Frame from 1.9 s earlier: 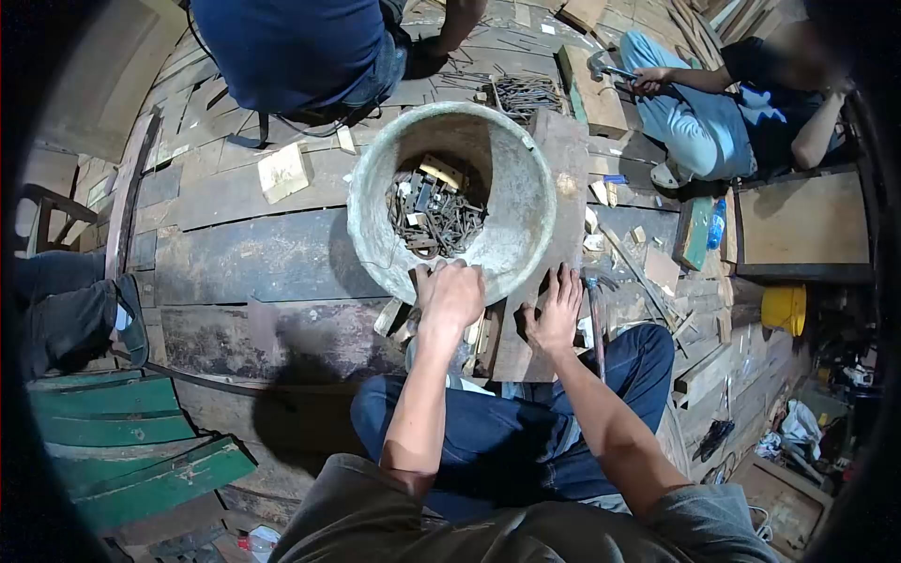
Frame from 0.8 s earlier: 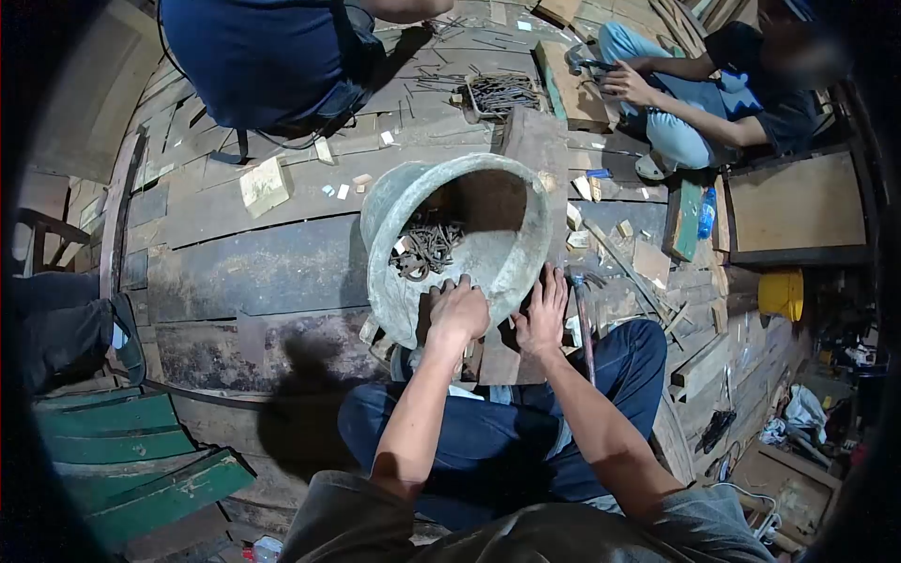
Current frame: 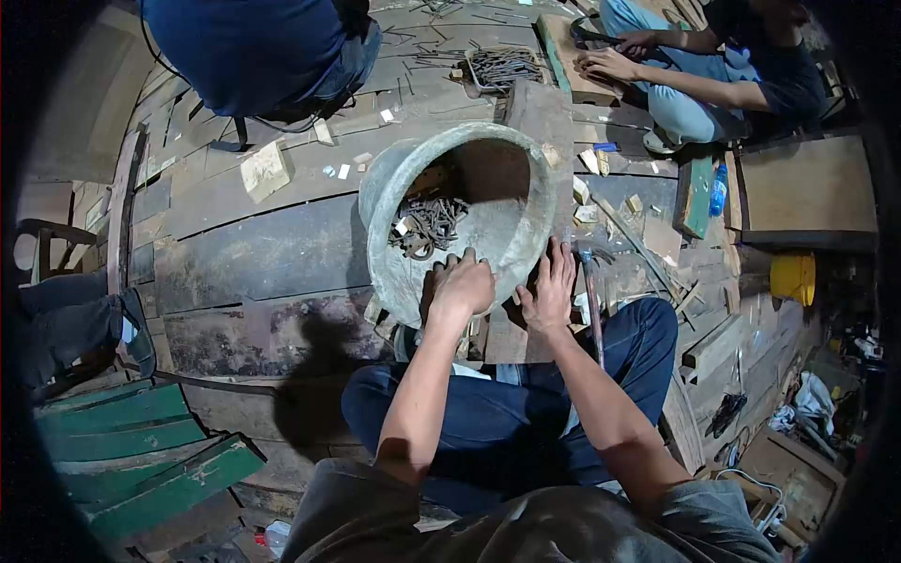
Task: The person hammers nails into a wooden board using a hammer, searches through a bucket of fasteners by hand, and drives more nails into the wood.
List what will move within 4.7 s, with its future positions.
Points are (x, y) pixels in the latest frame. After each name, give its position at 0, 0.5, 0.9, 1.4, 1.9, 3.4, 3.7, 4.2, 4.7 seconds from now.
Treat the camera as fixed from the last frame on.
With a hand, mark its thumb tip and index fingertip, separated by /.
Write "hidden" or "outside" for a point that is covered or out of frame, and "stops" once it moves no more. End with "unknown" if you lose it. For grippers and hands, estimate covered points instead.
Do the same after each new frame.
gray plastic bucket of fasteners: (456, 225) (455, 221) (456, 222) (459, 221) (458, 222) (456, 228) (455, 223) (379, 204) (391, 195)
left hand: (490, 276)/(483, 270) (494, 275)/(484, 263) (492, 275)/(483, 265) (488, 279)/(483, 265) (495, 271)/(478, 254) (489, 263)/(451, 240) (486, 253)/(450, 234) (452, 214)/(437, 218) (456, 219)/(439, 223)

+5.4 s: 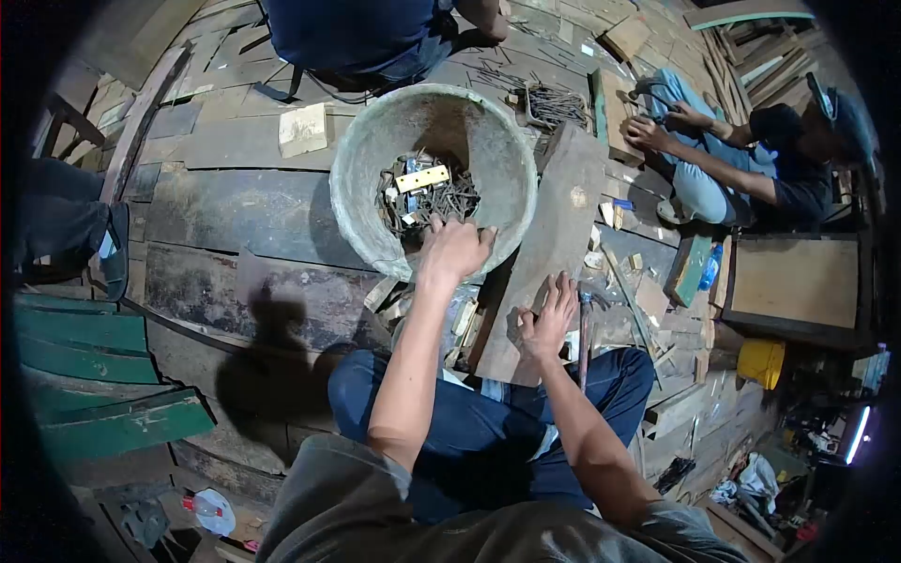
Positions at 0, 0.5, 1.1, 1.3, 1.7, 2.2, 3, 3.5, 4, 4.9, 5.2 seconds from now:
long rusty nail: hidden hidden hidden hidden hidden hidden hidden hidden (425, 186) (503, 184) (507, 201)
left hand: (492, 229)/(468, 232) (492, 227)/(467, 229) (445, 154)/(434, 158) (406, 152)/(401, 157) (391, 174)/(386, 177) (379, 167)/(374, 170) (374, 183)/(371, 174) (379, 191)/(374, 184) (429, 192)/(418, 197) (478, 195)/(504, 188) (495, 207)/(514, 199)

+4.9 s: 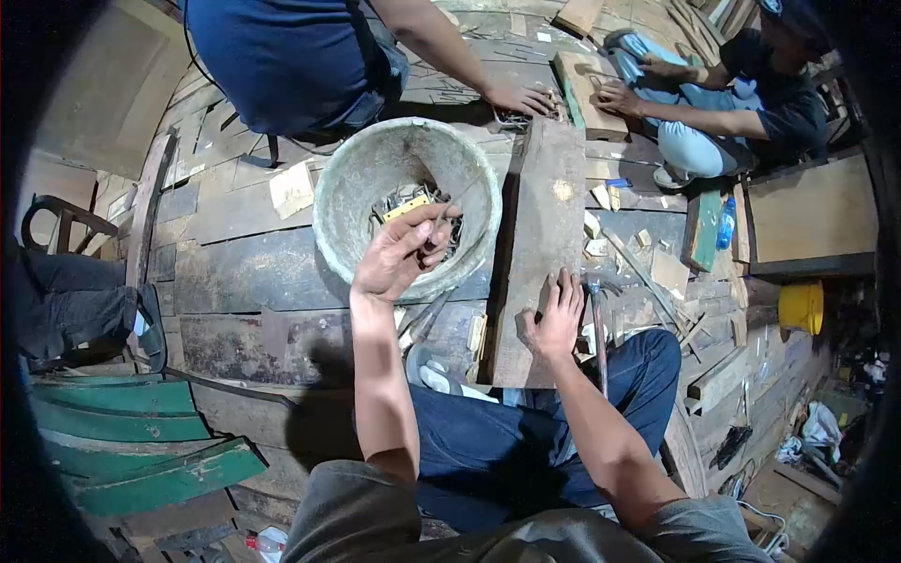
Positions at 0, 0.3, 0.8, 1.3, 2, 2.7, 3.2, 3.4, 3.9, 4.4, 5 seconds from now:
long rusty nail: (449, 208) (454, 225) (518, 277) (546, 297) (544, 286) (541, 290) (535, 288) (531, 287) (528, 279) (524, 267) (515, 302)
left hand: (426, 226)/(453, 211) (440, 234)/(462, 220) (518, 281)/(526, 288) (547, 308)/(556, 305) (545, 300)/(545, 305) (545, 299)/(545, 303) (539, 297)/(543, 295) (535, 296)/(534, 297) (524, 291)/(523, 290) (520, 282)/(518, 275) (521, 306)/(516, 299)

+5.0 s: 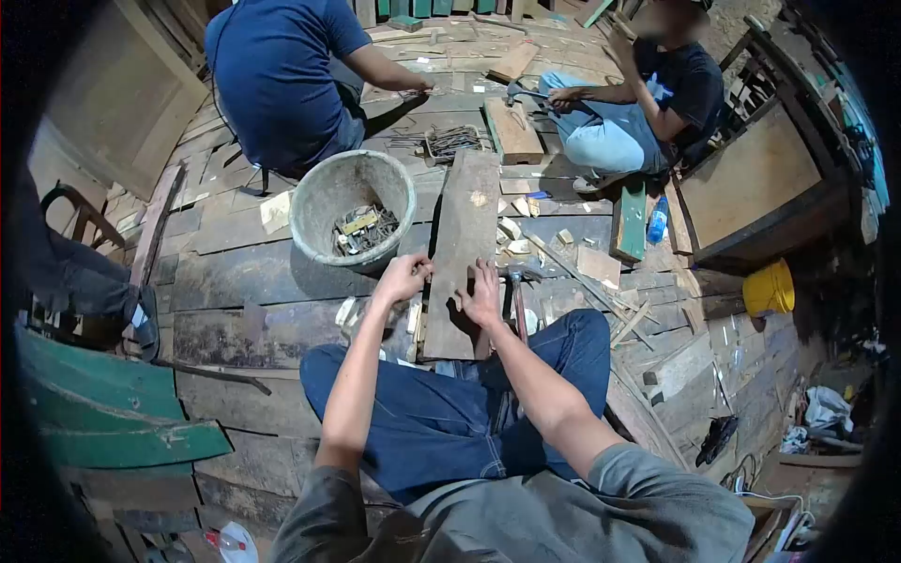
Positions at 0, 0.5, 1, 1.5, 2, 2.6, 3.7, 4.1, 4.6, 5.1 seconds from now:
long rusty nail: (427, 267) (448, 306) (470, 308) (466, 304) (475, 296) (481, 308) (434, 291) (513, 268) (639, 296) (514, 275)
long rusty nail: hidden hidden (486, 301) (476, 313) (499, 304) (498, 302) (529, 310) (571, 326) (587, 296) (549, 318)
left hand: (430, 269)/(429, 267) (445, 306)/(443, 303) (460, 312)/(463, 306) (466, 303)/(461, 317) (470, 310)/(467, 305) (471, 319)/(469, 311) (434, 298)/(429, 288) (495, 296)/(487, 284) (614, 321)/(611, 305) (502, 294)/(498, 283)
right hand: (460, 289)/(473, 264) (507, 306)/(517, 295) (489, 303)/(490, 288) (474, 315)/(475, 312) (492, 312)/(495, 299) (495, 295)/(489, 295) (540, 305)/(529, 308) (585, 321)/(571, 319) (595, 313)/(584, 311) (560, 314)/(551, 315)

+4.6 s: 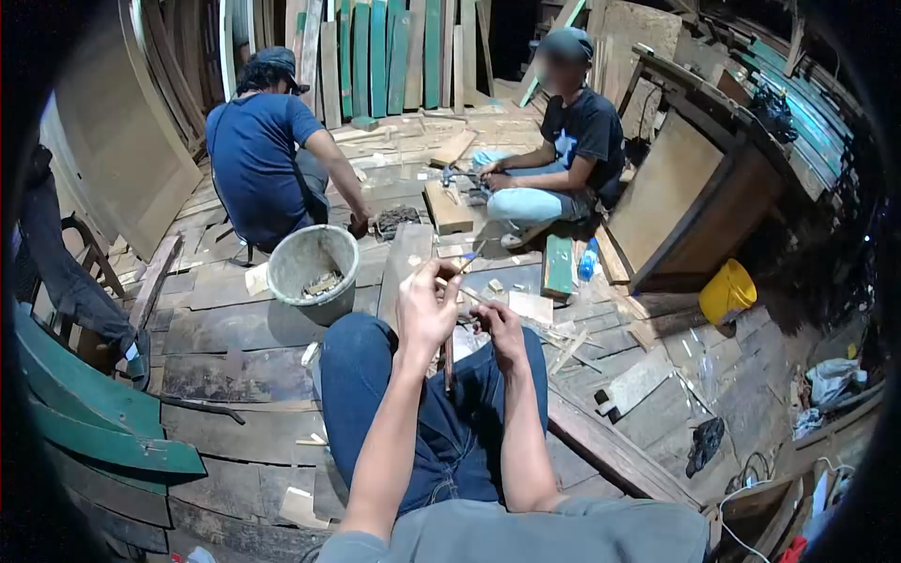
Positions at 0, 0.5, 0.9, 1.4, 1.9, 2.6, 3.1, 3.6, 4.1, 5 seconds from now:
metal claw hammer: (449, 359) (449, 359) (448, 350) (450, 350) (464, 324) (439, 318) (430, 343) (415, 341) (407, 339) (438, 343)
long rusty nail: (470, 258) (408, 281) (375, 329) (390, 331) (394, 334) (390, 331) (390, 331) (390, 331) (385, 334) (399, 345)
long rusty nail: (472, 294) (452, 322) hidden hidden hidden (435, 345) (448, 335) hidden hidden hidden
left hand: (455, 277)/(451, 267) (401, 295)/(397, 288) (375, 334)/(372, 330) (379, 338)/(381, 337) (381, 341)/(382, 337) (377, 337)/(378, 334) (378, 338)/(378, 336) (375, 337)/(377, 335) (377, 341)/(377, 335) (402, 342)/(389, 344)
right hand: (481, 306)/(474, 308) (459, 317)/(454, 321) (438, 344)/(452, 327) (442, 352)/(451, 346) (459, 322)/(462, 325) (435, 327)/(436, 328) (425, 350)/(434, 351) (419, 353)/(426, 350) (414, 354)/(420, 350) (441, 357)/(447, 354)

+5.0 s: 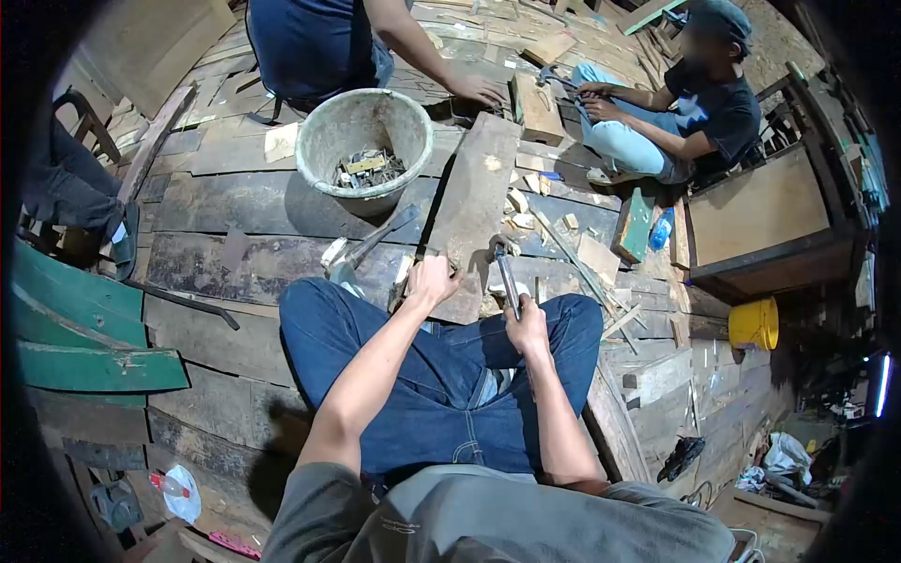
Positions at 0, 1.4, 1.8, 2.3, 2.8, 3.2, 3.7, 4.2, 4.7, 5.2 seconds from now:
metal claw hammer: (510, 287) (509, 300) (500, 301) (499, 298) (507, 296) (508, 298) (509, 298) (511, 300) (517, 304) (532, 317)
long rusty nail: (456, 272) (446, 265) (447, 262) (455, 254) (459, 255) (458, 253) (455, 250) (462, 258) (475, 260) (468, 247)
left hand: (462, 270)/(443, 266) (433, 258)/(430, 247) (429, 251)/(427, 248) (430, 259)/(429, 254) (435, 258)/(435, 252) (435, 253)/(433, 251) (436, 253)/(433, 249) (441, 257)/(441, 249) (459, 264)/(454, 254) (446, 259)/(448, 246)
right hand: (510, 308)/(517, 304) (501, 309)/(508, 314) (497, 319)/(503, 325) (498, 320)/(502, 326) (504, 313)/(507, 324) (504, 310)/(507, 326) (504, 306)/(508, 328) (506, 306)/(506, 325) (519, 307)/(509, 320) (532, 304)/(528, 328)

